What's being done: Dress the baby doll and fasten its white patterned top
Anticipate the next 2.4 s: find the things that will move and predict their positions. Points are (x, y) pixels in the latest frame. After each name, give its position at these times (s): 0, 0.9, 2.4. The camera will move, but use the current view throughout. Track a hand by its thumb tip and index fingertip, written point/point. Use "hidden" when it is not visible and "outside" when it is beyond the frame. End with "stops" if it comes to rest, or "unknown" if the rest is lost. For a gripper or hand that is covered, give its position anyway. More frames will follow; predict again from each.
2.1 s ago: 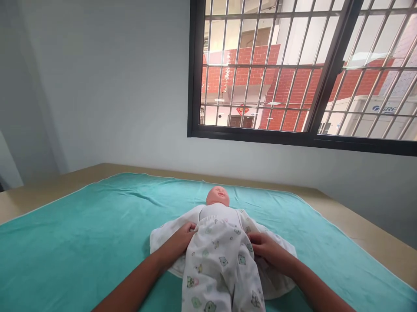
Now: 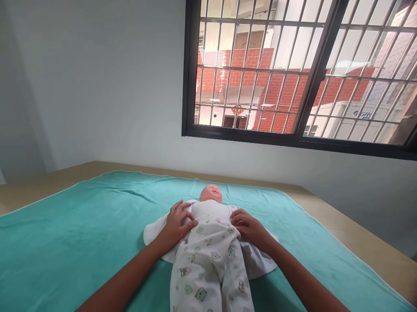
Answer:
white patterned baby pants: (210, 263) (207, 261) (208, 252)
left hand: (196, 221)/(194, 223) (189, 215)/(190, 216) (192, 220)/(190, 217)
right hand: (231, 226)/(233, 228) (222, 210)/(223, 215) (225, 230)/(228, 229)

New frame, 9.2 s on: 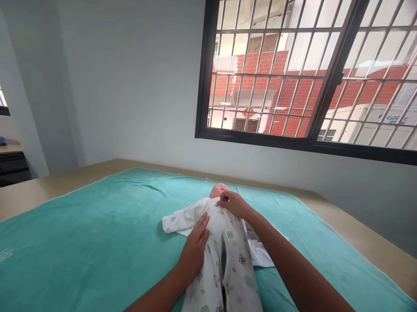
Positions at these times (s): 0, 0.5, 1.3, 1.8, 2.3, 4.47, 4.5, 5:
white patterned baby top: (222, 220) (222, 220) (222, 220) (226, 217) (226, 221) (223, 226) stops
white patterned baby pants: (223, 256) (222, 246) (223, 251) (231, 253) (231, 258) (230, 282) stops
left hand: (208, 229)/(210, 216) (192, 219)/(193, 215) (216, 241)/(219, 227) unknown
right hand: (222, 200)/(223, 206) (239, 204)/(239, 207) (247, 260)/(237, 259) (248, 271)/(241, 273) (247, 282)/(238, 283) (265, 240)/(265, 249) (266, 236)/(266, 244) (260, 240)/(268, 249)

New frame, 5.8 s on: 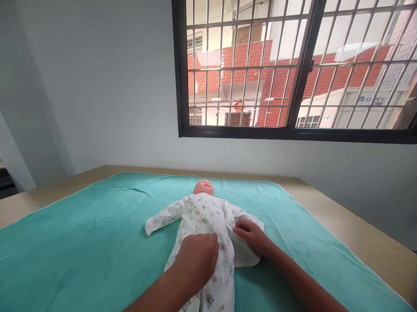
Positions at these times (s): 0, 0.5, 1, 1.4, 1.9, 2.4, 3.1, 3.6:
white patterned baby top: (208, 222) (207, 223) (215, 227) (210, 225) (200, 221) (199, 224) (204, 222) (206, 223)
left hand: (217, 244)/(215, 252) (192, 197)/(189, 196) (216, 192)/(218, 190) (188, 190)/(191, 191) (175, 215)/(181, 205) (154, 218)/(166, 206) (148, 218)/(158, 208) (141, 213)/(145, 218)
right hand: (236, 229)/(237, 231) (230, 225)/(232, 231) (254, 211)/(253, 217) (251, 214)/(248, 219) (218, 193)/(217, 200) (196, 235)/(195, 235) (253, 219)/(259, 224) (273, 216)/(274, 217)

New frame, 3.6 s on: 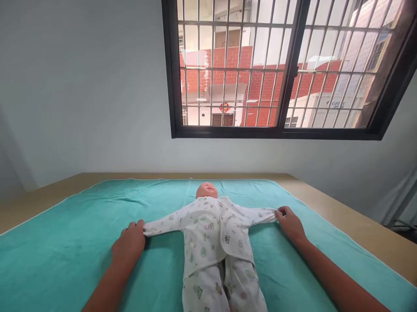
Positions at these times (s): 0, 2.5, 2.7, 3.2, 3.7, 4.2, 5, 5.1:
left hand: (140, 227)/(144, 232) (208, 196)/(206, 201) (209, 194)/(207, 198) (214, 191)/(211, 196) (214, 192)/(211, 194) (213, 194)/(211, 192) (212, 206)/(208, 209) (215, 206)/(208, 210)
right hand: (278, 212)/(278, 213) (219, 197)/(222, 203) (219, 191)/(220, 198) (212, 190)/(214, 195) (213, 192)/(212, 195) (212, 196)/(212, 197) (216, 208)/(221, 206) (219, 209)/(221, 207)

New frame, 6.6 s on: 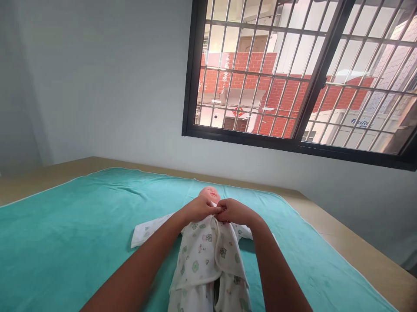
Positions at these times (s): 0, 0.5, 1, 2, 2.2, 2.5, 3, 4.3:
left hand: (220, 211)/(205, 212) (209, 213)/(205, 212) (212, 214)/(207, 217) (219, 241)/(219, 239) (219, 242)/(219, 243) (219, 237)/(217, 243) (218, 239)/(217, 242) (214, 237)/(215, 241)
right hand: (221, 219)/(220, 218) (220, 215)/(221, 218) (222, 209)/(226, 214) (224, 240)/(221, 241) (226, 240)/(222, 240) (225, 240)/(221, 239) (225, 242)/(220, 237) (224, 244)/(220, 238)

